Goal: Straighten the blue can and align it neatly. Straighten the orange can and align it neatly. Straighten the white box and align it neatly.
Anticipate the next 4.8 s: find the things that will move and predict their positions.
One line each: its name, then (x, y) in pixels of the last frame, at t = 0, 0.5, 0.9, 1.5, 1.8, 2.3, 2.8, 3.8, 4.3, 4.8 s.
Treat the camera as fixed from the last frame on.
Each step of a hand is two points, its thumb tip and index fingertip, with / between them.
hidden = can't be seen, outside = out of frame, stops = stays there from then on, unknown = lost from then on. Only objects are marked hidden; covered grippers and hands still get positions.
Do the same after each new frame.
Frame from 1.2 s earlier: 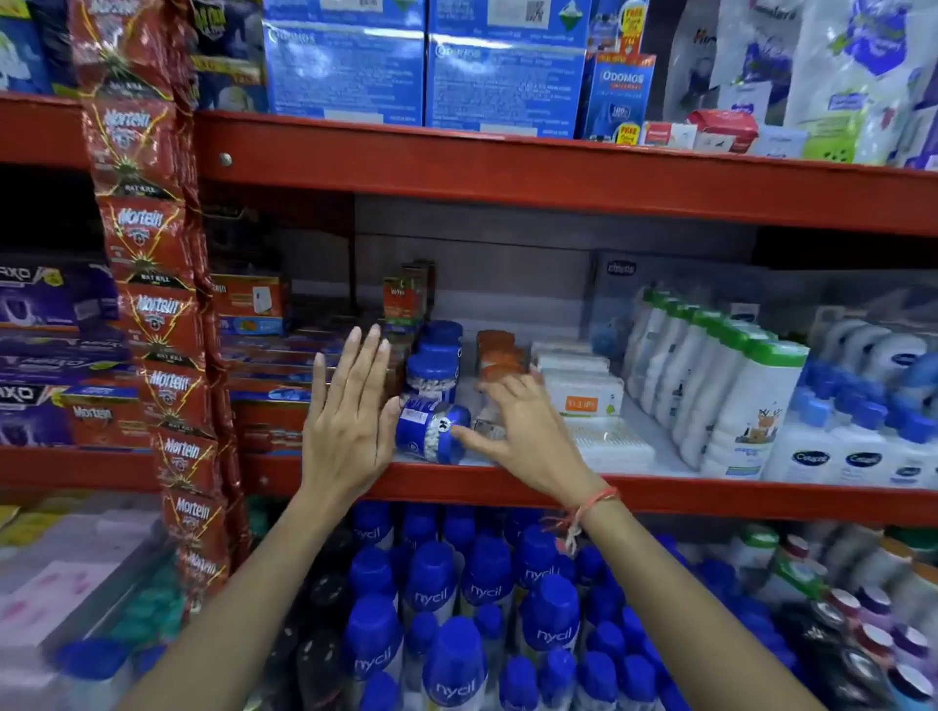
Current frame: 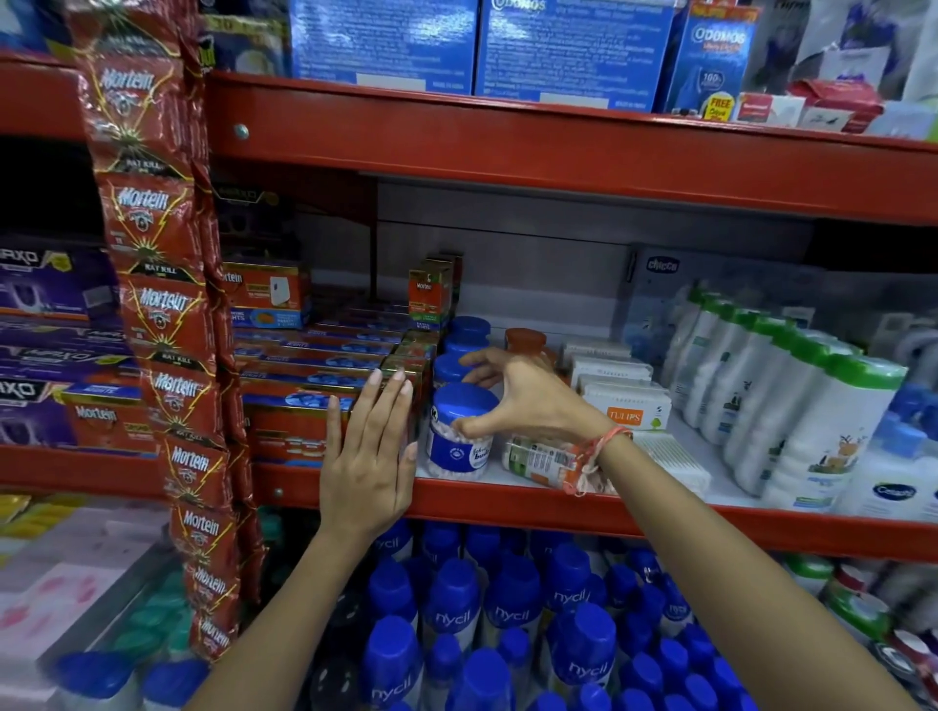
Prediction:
orange-lidded Tulips can: (539, 462) (539, 462) (551, 456) (554, 440) stops
white box of cotton swabs: (674, 463) (674, 463) (674, 463) (674, 463) (674, 463) (674, 463) (638, 472) (640, 451) (621, 459) (621, 459)
right hand: (455, 428)/(461, 368) (467, 437)/(476, 362) (547, 485)/(572, 415) (551, 441)/(559, 360) (530, 431)/(542, 363) (608, 403)/(651, 417) (578, 440)/(643, 452) (593, 415)/(660, 390) (490, 435)/(425, 394) (499, 384)/(502, 376)

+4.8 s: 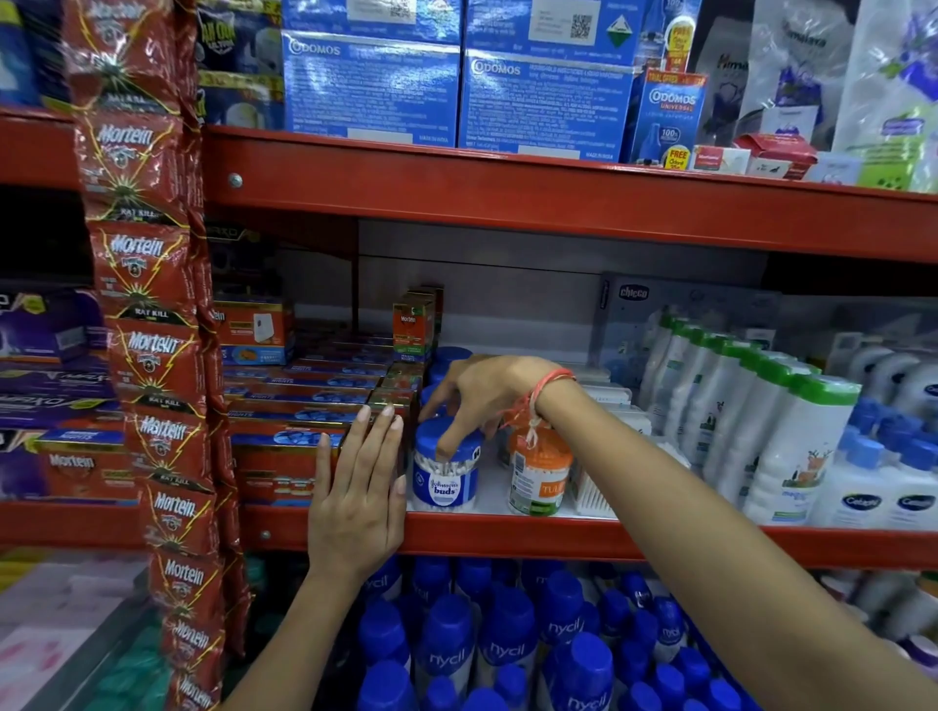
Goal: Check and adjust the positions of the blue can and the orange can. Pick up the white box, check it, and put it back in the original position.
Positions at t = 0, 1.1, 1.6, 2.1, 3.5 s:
white box of cotton swabs: (598, 491) (598, 491) (598, 491) (598, 491) (691, 484)
left hand: (395, 467)/(387, 414) (397, 469)/(382, 411) (395, 468)/(381, 413) (395, 468)/(381, 414) (595, 441)/(602, 490)

